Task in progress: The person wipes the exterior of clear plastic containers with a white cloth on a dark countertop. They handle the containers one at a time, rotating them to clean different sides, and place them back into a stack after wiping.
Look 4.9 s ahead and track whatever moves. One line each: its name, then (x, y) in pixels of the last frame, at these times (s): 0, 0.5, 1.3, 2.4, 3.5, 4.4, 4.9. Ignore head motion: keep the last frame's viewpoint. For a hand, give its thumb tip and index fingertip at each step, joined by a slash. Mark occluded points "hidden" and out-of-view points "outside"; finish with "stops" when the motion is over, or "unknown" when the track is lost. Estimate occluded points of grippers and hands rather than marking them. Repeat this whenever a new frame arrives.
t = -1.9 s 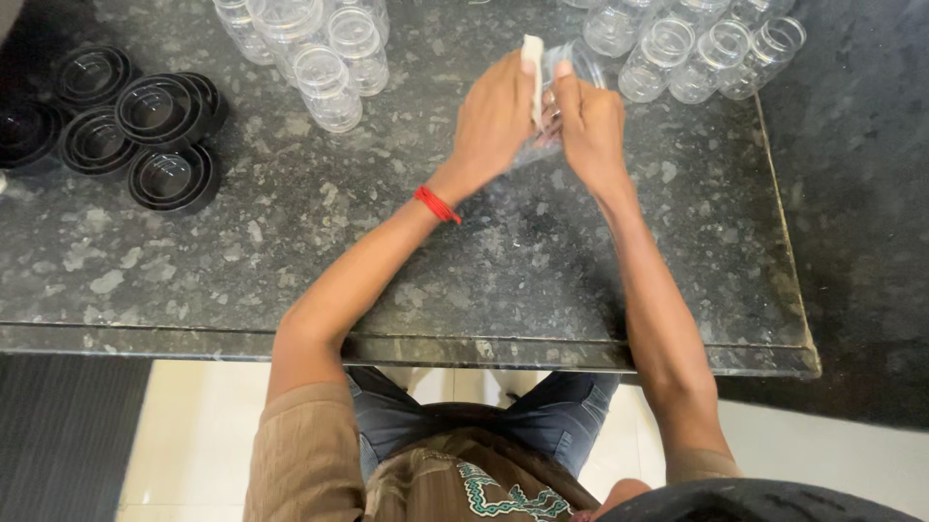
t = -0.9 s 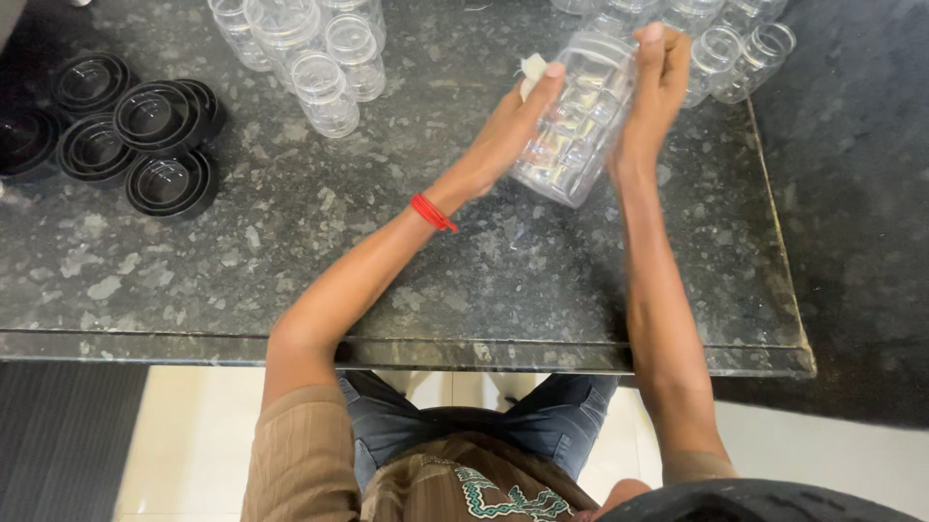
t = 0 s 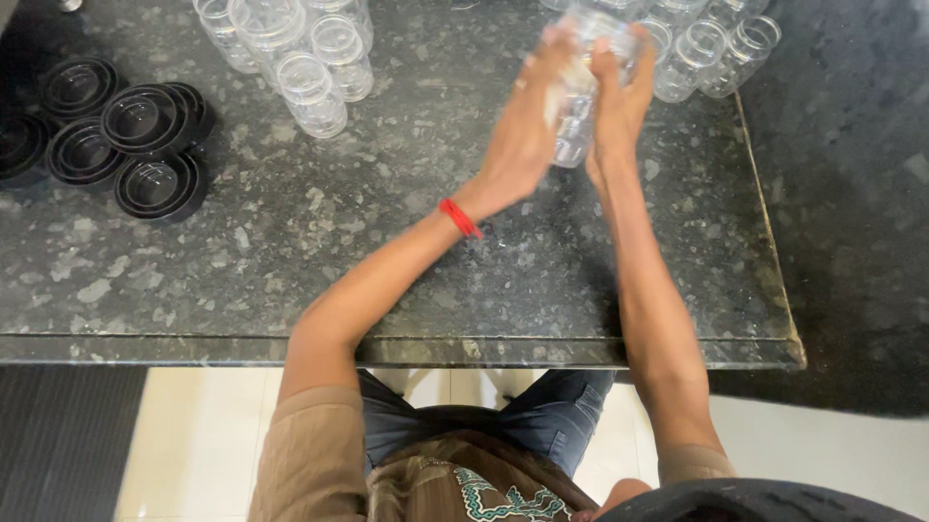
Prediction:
large clear plastic jar: (584, 87) (554, 108) (543, 137) (582, 112) (599, 98) (593, 98) (611, 110)
white cloth: (560, 90) (533, 46) (512, 92) (581, 126) (618, 100) (554, 39) (616, 79)
left hand: (563, 94)/(563, 36) (551, 64)/(528, 3) (522, 93)/(505, 52) (564, 131)/(573, 79) (584, 110)/(609, 45) (556, 54)/(565, 52) (593, 100)/(608, 38)
right hand: (602, 51)/(626, 28) (577, 69)/(599, 34) (576, 108)/(572, 91) (613, 87)/(611, 71) (603, 96)/(646, 59) (634, 85)/(640, 58) (642, 82)/(645, 57)

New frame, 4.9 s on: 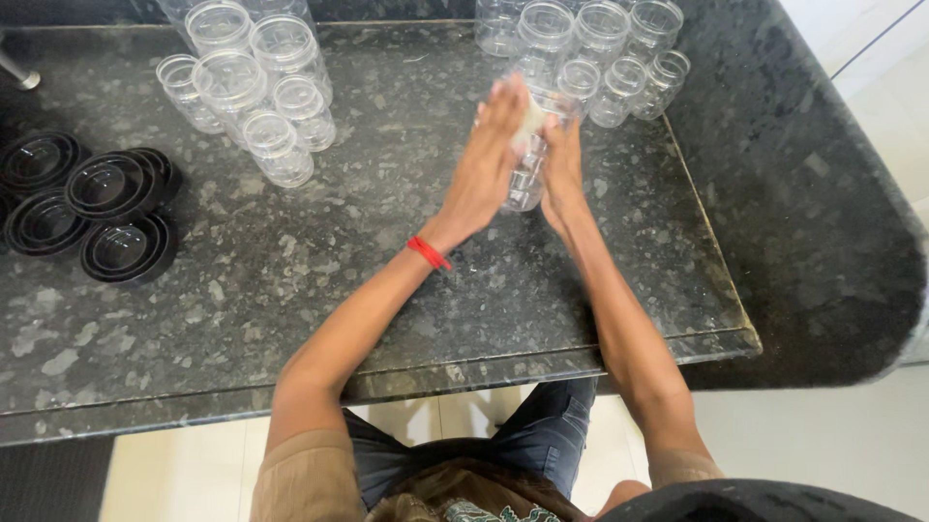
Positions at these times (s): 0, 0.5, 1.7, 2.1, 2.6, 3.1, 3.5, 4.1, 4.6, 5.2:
large clear plastic jar: (533, 145) (519, 147) (540, 140) (529, 139) (512, 148) (528, 146) (546, 138) (555, 132) (523, 144) (533, 138)
white cloth: (528, 119) (491, 90) (539, 127) (511, 102) (470, 75) (535, 121) (545, 157) (540, 128) (487, 102) (510, 97)
left hand: (511, 139)/(514, 85) (499, 112)/(496, 71) (519, 141)/(524, 88) (508, 119)/(513, 86) (471, 93)/(489, 91) (516, 142)/(526, 91) (523, 179)/(547, 128) (519, 160)/(533, 125) (483, 115)/(485, 90) (517, 139)/(500, 80)
right hand: (553, 119)/(557, 95) (535, 130)/(547, 97) (566, 121)/(569, 88) (567, 121)/(569, 88) (564, 116)/(524, 103) (546, 120)/(565, 88) (582, 113)/(588, 92) (610, 113)/(565, 96) (564, 117)/(560, 101) (558, 116)/(586, 96)

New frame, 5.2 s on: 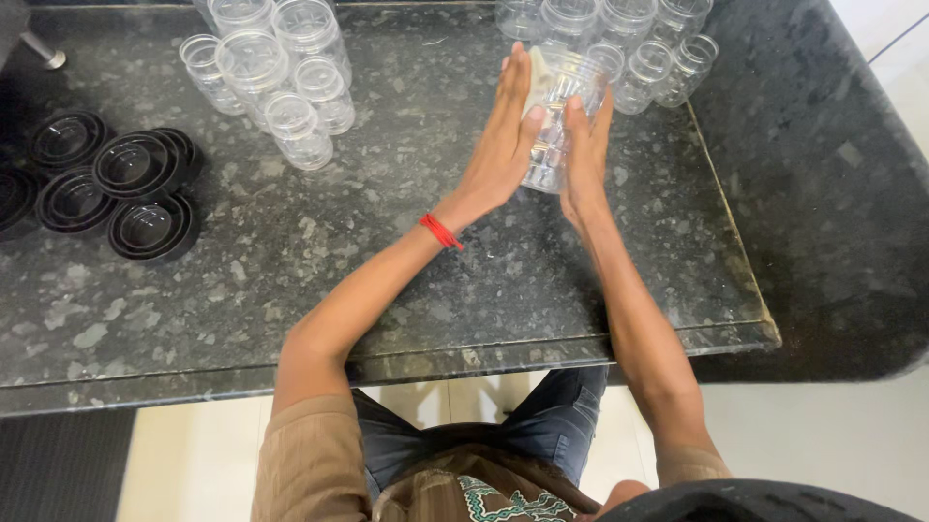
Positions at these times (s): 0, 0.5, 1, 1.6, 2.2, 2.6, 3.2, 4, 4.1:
large clear plastic jar: (556, 122) (538, 127) (555, 120) (568, 115) (544, 133) (549, 121) (552, 115) (536, 117) (536, 122)
white cloth: (536, 78) (502, 69) (542, 76) (567, 118) (553, 109) (548, 145) (532, 141) (552, 157) (546, 132)
left hand: (541, 122)/(526, 60) (511, 97)/(505, 45) (527, 113)/(530, 62) (551, 145)/(567, 92) (536, 113)/(541, 61) (536, 154)/(537, 101) (515, 154)/(510, 106) (545, 179)/(557, 125) (534, 155)/(540, 101)
right hand: (584, 100)/(612, 80) (577, 103)/(569, 79) (594, 97)/(586, 72) (596, 96)/(607, 70) (570, 110)/(585, 82) (582, 96)/(593, 74) (593, 98)/(582, 84) (572, 104)/(564, 84) (567, 108)/(566, 85)

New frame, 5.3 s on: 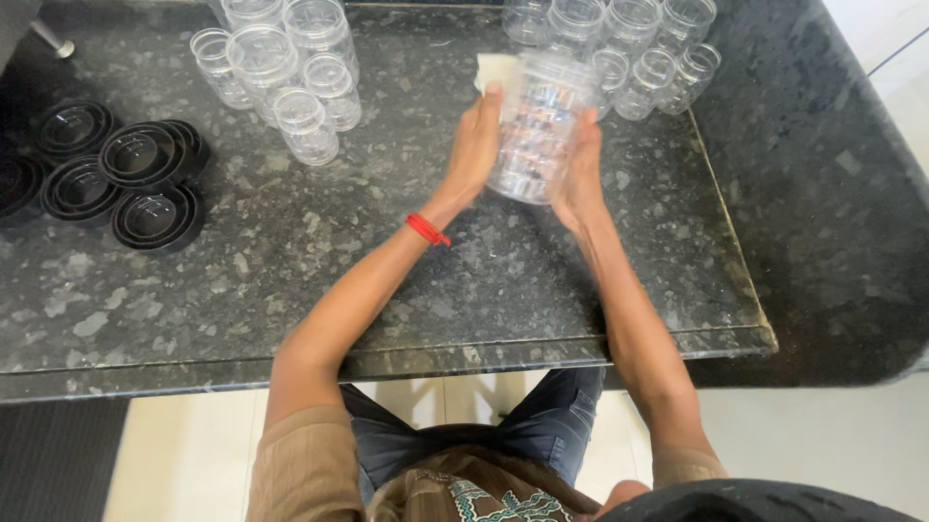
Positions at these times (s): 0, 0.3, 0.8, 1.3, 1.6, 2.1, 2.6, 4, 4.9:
large clear plastic jar: (539, 128) (569, 111) (537, 121) (541, 116) (528, 136) (536, 125) (572, 118) (551, 114) (559, 112)
white cloth: (496, 74) (514, 121) (488, 94) (544, 158) (508, 73) (498, 62) (555, 116) (501, 72) (584, 73)
left hand: (494, 87)/(512, 90) (515, 136)/(523, 133) (490, 109)/(495, 97) (532, 176)/(552, 131) (515, 105)/(504, 48) (500, 91)/(513, 74) (536, 139)/(553, 90) (498, 80)/(527, 78) (566, 91)/(583, 44)
right hand: (594, 113)/(551, 99) (627, 100)/(574, 83) (587, 104)/(555, 87) (565, 106)/(581, 79) (549, 119)/(565, 83) (588, 108)/(538, 95) (606, 111)/(553, 89) (606, 104)/(577, 67) (609, 97)/(558, 83)

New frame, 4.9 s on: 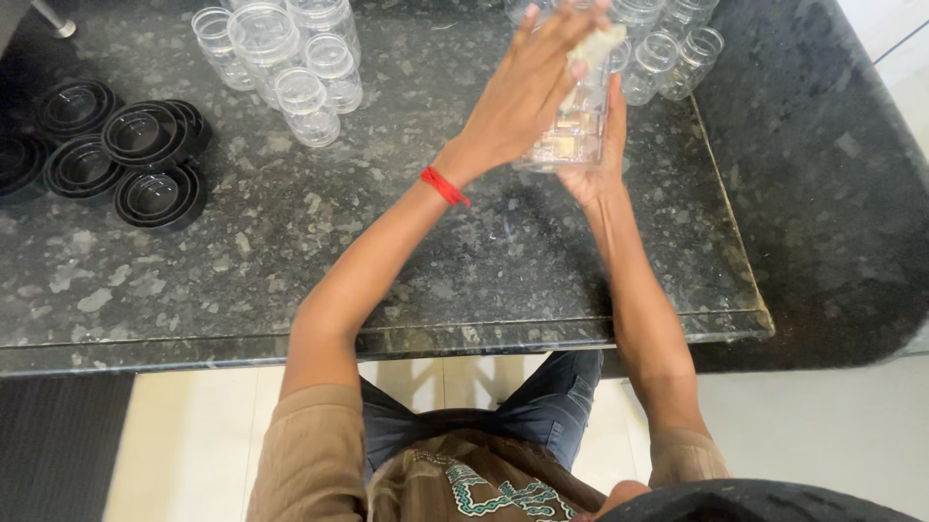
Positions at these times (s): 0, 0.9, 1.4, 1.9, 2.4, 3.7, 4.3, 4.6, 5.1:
large clear plastic jar: (566, 93) (589, 80) (572, 90) (579, 91) (577, 98) (536, 85) (543, 80) stops
white cloth: (595, 51) (532, 93) (571, 102) (580, 97) (591, 104) (448, 116) (438, 122) (454, 116) (467, 143)
left hand: (576, 70)/(595, 20) (526, 126)/(523, 70) (566, 152)/(561, 72) (578, 158)/(568, 66) (590, 164)/(583, 73) (432, 124)/(435, 95) (424, 111)/(434, 96) (434, 105)/(445, 94) (465, 141)/(465, 141)
right hand: (618, 78)/(566, 63) (644, 84)/(578, 66) (630, 88)/(570, 65) (629, 86)/(577, 60) (610, 83)/(569, 65) (510, 131)/(584, 48) (570, 88)/(605, 65) (490, 129)/(491, 101) (516, 123)/(509, 113)

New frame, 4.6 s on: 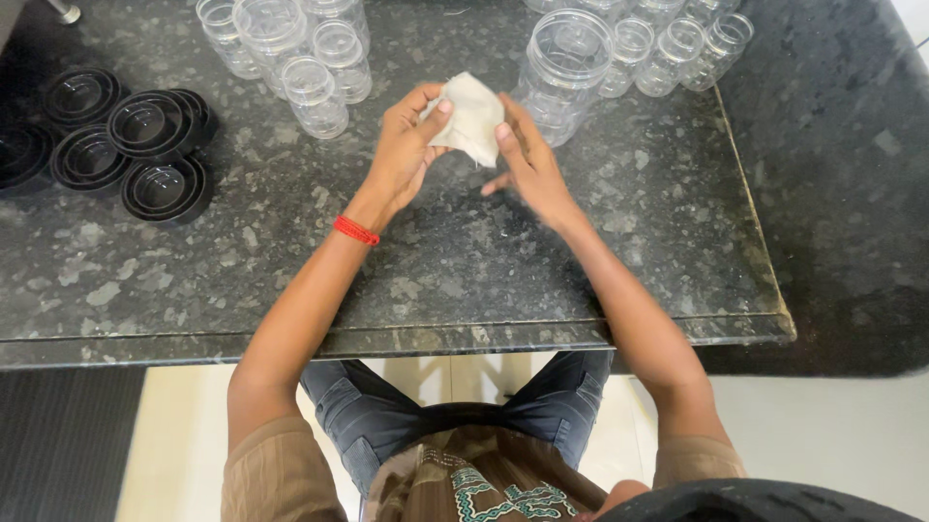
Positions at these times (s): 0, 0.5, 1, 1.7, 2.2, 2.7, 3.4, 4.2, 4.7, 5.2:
large clear plastic jar: (559, 78) (559, 78) (559, 78) (569, 100) (567, 113) (573, 112) (581, 107) (572, 98) (561, 116) (548, 128)
white cloth: (467, 117) (480, 145) (580, 76) (540, 159) (556, 174) (569, 172) (502, 151) (567, 164) (558, 167) (541, 178)
left hand: (448, 107)/(458, 96) (478, 143)/(478, 143) (546, 93)/(575, 59) (522, 172)/(555, 145) (547, 198)/(565, 145) (551, 197)/(579, 157) (530, 179)/(562, 145) (547, 185)/(564, 162) (543, 194)/(567, 154) (522, 207)/(549, 160)
right hand: (505, 131)/(506, 103) (530, 125)/(523, 115) (620, 91)/(601, 97) (631, 70)/(594, 68) (614, 78)/(601, 84) (625, 75)/(619, 86) (638, 77)/(626, 85) (650, 69)/(598, 62) (621, 70)/(602, 65) (597, 77)/(580, 77)

